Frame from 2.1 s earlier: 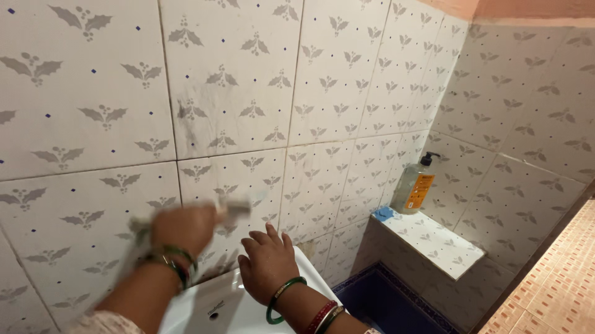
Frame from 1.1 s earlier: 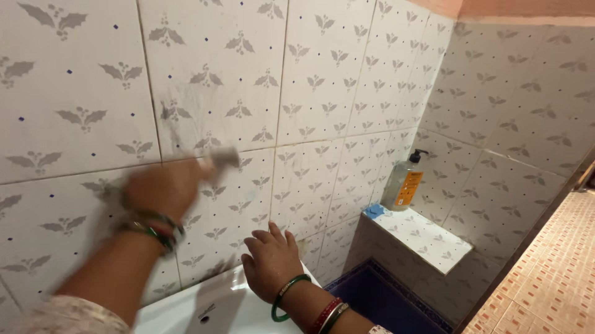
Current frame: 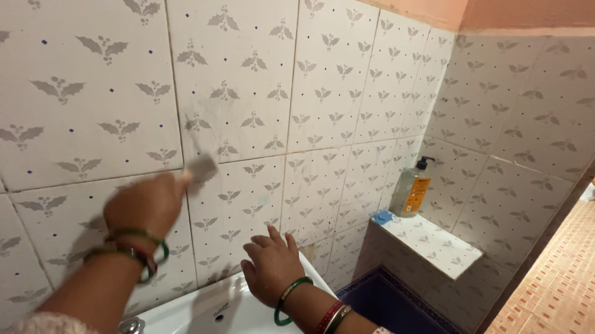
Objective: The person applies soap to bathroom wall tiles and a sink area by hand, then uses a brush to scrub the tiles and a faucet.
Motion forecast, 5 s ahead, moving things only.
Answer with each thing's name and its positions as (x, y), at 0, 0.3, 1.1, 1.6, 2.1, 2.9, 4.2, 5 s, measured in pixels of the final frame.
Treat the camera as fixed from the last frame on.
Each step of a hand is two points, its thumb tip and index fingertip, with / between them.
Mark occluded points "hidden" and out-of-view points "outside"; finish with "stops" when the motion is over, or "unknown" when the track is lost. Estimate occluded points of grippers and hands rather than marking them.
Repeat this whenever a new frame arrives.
scrub brush with pale handle: (189, 176) (171, 135) (195, 181) (196, 184) (201, 188) (115, 228) (17, 213) outside
left hand: (186, 175)/(170, 194) (170, 139)/(162, 161) (194, 181)/(185, 199) (192, 177)/(185, 193) (200, 194)/(198, 206) (103, 235)/(99, 257) outside outside
right hand: (246, 264)/(247, 249) (242, 266)/(242, 251) (239, 271)/(240, 257) (241, 271)/(241, 258) (223, 272)/(227, 259) (143, 232)/(172, 249) (52, 215)/(102, 221) outside/(67, 275)

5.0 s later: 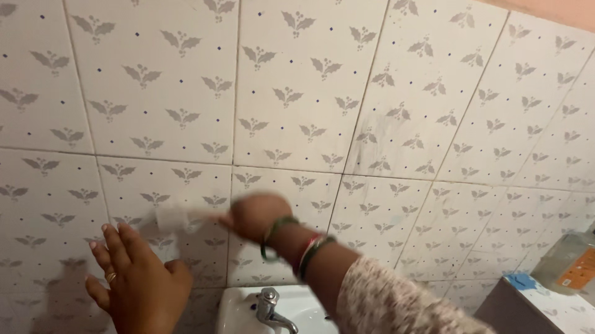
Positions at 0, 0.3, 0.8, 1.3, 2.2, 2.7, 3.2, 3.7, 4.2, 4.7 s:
scrub brush with pale handle: (199, 217) (210, 140) (241, 168) (256, 199) (248, 267) (241, 264) (246, 274) (197, 270) (215, 290) (224, 278)
left hand: (170, 264)/(116, 229) (163, 270)/(110, 233) (179, 263)/(137, 222) (192, 262)/(158, 220) (192, 263)/(162, 223) (179, 270)/(147, 229) (183, 272)/(154, 234) (173, 280)/(147, 242) (151, 280)/(119, 243) (159, 274)/(133, 234)
right hand: (217, 221)/(247, 231) (232, 153)/(255, 174) (263, 186)/(284, 193) (278, 209)/(299, 212) (252, 266)/(269, 269) (257, 262)/(278, 263) (265, 273)/(283, 270) (208, 280)/(233, 271) (226, 293)/(235, 288) (235, 282)/(260, 287)

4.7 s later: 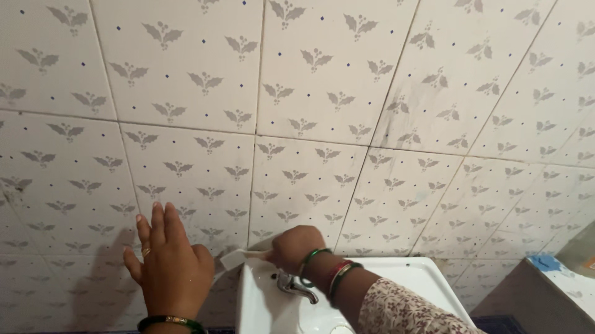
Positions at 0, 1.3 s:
scrub brush with pale handle: (251, 255) (307, 208)
left hand: (191, 249)/(165, 209) (236, 241)/(219, 199)
right hand: (263, 259)/(286, 265) (322, 224)/(339, 231)

